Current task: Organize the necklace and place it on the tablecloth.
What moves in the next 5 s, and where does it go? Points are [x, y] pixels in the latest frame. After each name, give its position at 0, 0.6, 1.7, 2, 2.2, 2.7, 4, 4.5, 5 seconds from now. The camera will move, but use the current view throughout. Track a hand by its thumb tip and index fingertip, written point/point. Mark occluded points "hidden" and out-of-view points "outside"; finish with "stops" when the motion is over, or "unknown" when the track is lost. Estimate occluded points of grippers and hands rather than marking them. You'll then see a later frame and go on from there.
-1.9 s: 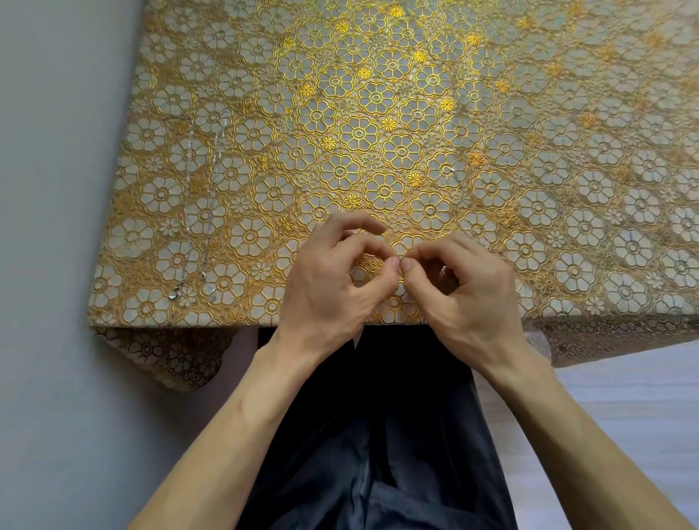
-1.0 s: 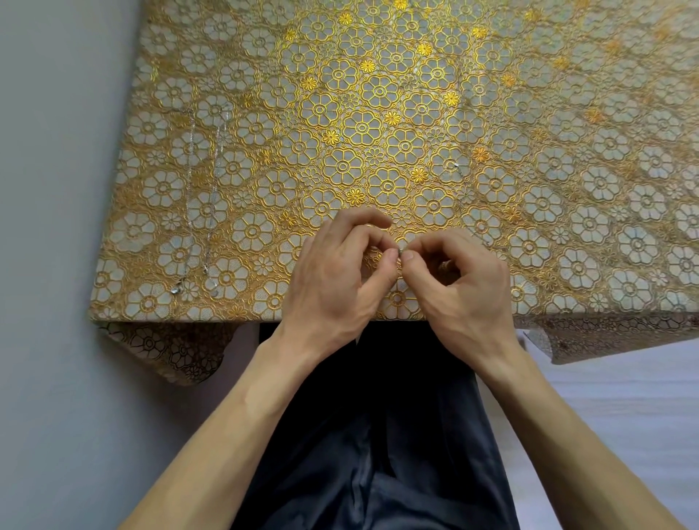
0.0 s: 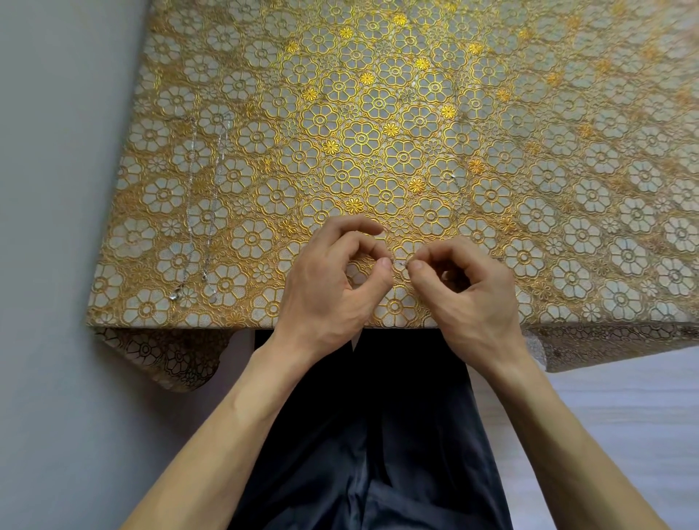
thin silver necklace: [400, 263] [405, 260] [406, 261] [401, 269] [400, 273] [396, 272] [405, 274] [406, 268] [412, 281]
left hand: [388, 259]/[385, 259] [392, 259]/[391, 261] [399, 261]/[399, 256] [398, 265]/[394, 262] [400, 268]/[395, 265] [403, 258]/[400, 264] [407, 271]/[399, 266] [403, 267]/[398, 268] [409, 277]/[403, 278]
right hand: [412, 263]/[410, 266] [421, 253]/[417, 258] [411, 260]/[411, 261] [405, 265]/[407, 266] [403, 271]/[407, 269] [421, 251]/[413, 249] [408, 274]/[415, 287] [411, 263]/[416, 265] [414, 278]/[432, 263]

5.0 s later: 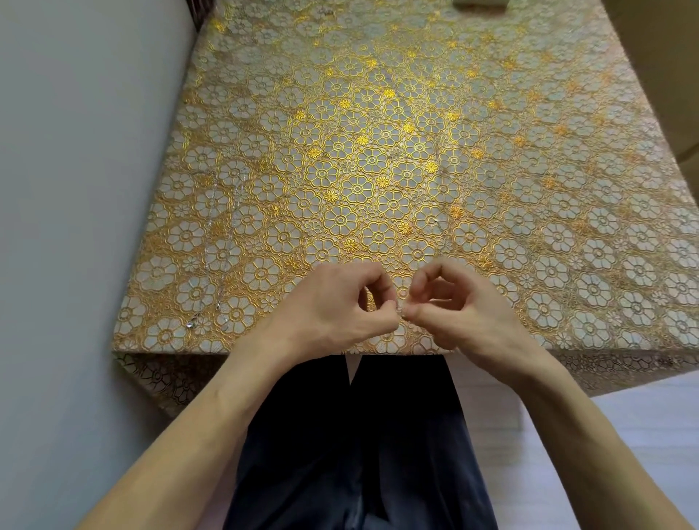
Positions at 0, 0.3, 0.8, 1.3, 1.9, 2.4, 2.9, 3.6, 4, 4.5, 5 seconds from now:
thin silver necklace: [400, 310] [405, 306] [403, 311] [392, 295] [393, 303] [389, 295] [393, 289] [392, 290] [396, 295] [391, 304] [396, 300]
left hand: [397, 306]/[392, 308] [405, 298]/[396, 304] [404, 306]/[399, 310] [383, 288]/[386, 296] [387, 306]/[382, 309] [386, 287]/[383, 288] [395, 279]/[390, 274] [398, 280]/[384, 273] [395, 290]/[385, 272] [379, 284]/[381, 271] [379, 298]/[389, 288]
right hand: [401, 308]/[416, 295] [408, 303]/[414, 289] [403, 305]/[399, 300] [404, 292]/[395, 282] [397, 300]/[399, 304] [392, 297]/[390, 302] [395, 290]/[396, 296] [395, 291]/[398, 299] [396, 292]/[398, 297] [397, 297]/[400, 306] [405, 290]/[401, 300]

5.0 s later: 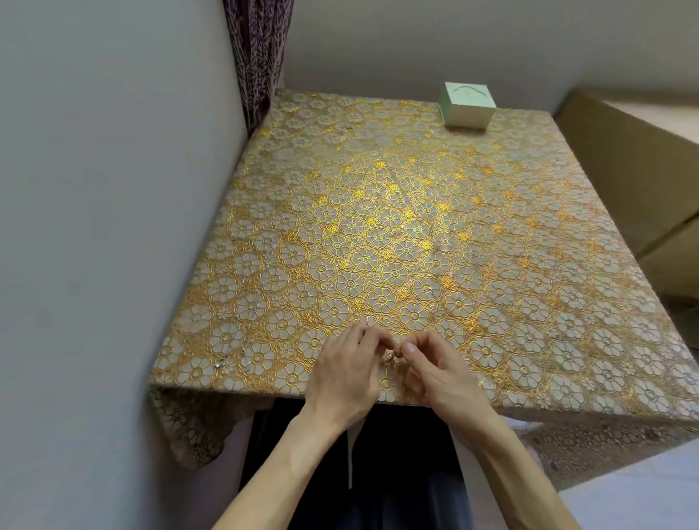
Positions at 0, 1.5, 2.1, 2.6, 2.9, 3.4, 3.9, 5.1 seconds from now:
thin silver necklace: [394, 353] [391, 365] [401, 351] [390, 339] [396, 346] [406, 347] [390, 337] [444, 292]
left hand: [380, 351]/[389, 342] [378, 337]/[386, 326] [385, 317]/[383, 309] [369, 302]/[367, 294] [360, 324]/[363, 310] [339, 335]/[343, 319] [317, 292]/[310, 282] [440, 314]/[448, 301]
right hand: [403, 344]/[399, 353] [406, 346]/[403, 352] [415, 341]/[413, 346] [412, 352]/[406, 356] [434, 347]/[427, 354] [472, 328]/[469, 337] [463, 353]/[455, 361] [447, 270]/[441, 269]

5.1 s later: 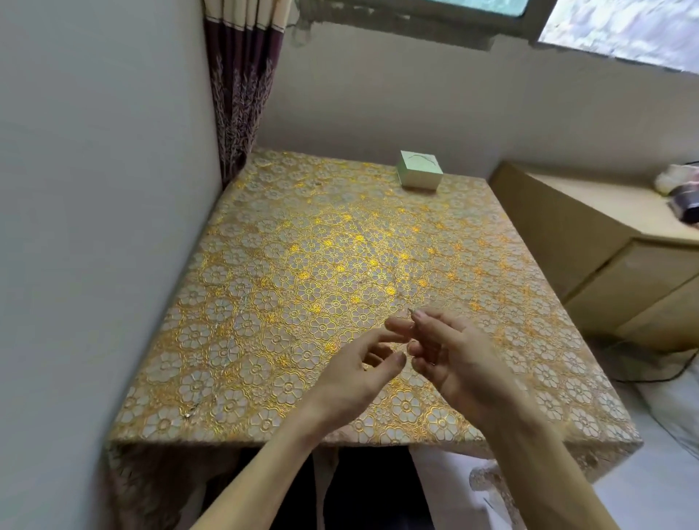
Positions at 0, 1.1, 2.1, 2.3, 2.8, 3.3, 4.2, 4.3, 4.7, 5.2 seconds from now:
thin silver necklace: [410, 333] [421, 356] [424, 359] [404, 383] [384, 400] [346, 398] [344, 401] [344, 401] [346, 401] [351, 400]
left hand: [407, 353]/[414, 341] [420, 375]/[422, 393] [357, 349]/[358, 365] [346, 376]/[343, 389] [342, 397]/[344, 397] [339, 396]/[340, 399] [341, 398]/[338, 402] [342, 400]/[337, 403] [343, 401]/[339, 402] [346, 401]/[345, 402]
right hand: [412, 314]/[407, 313] [451, 311]/[434, 294] [454, 346]/[454, 336] [447, 376]/[447, 370] [411, 399]/[415, 385] [351, 401]/[351, 397] [351, 400]/[352, 401] [349, 402]/[352, 403] [351, 399]/[352, 404] [359, 395]/[358, 396]

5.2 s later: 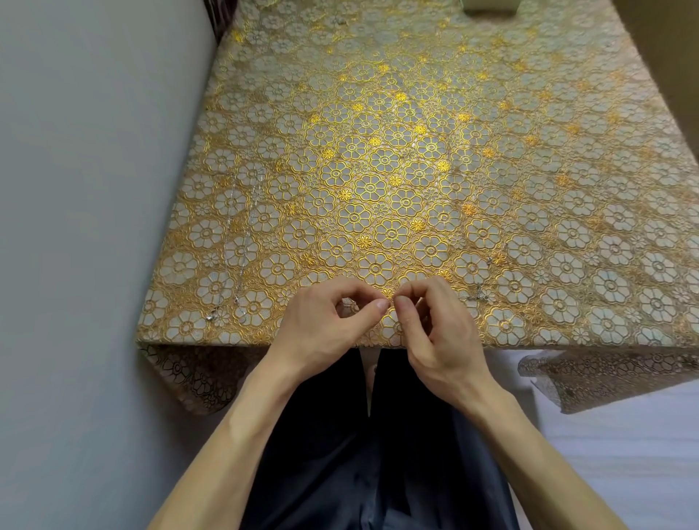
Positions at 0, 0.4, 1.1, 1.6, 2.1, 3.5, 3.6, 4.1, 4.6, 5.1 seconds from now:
thin silver necklace: [391, 302] [390, 302] [389, 304] [390, 306] [389, 307] [398, 286] [397, 288] [393, 292] [390, 295] [393, 299]
left hand: [384, 303]/[383, 305] [385, 303]/[384, 304] [384, 305]/[382, 305] [386, 306]/[384, 306] [382, 308]/[380, 312] [392, 291]/[384, 283] [393, 294]/[385, 286] [392, 295]/[384, 290] stops

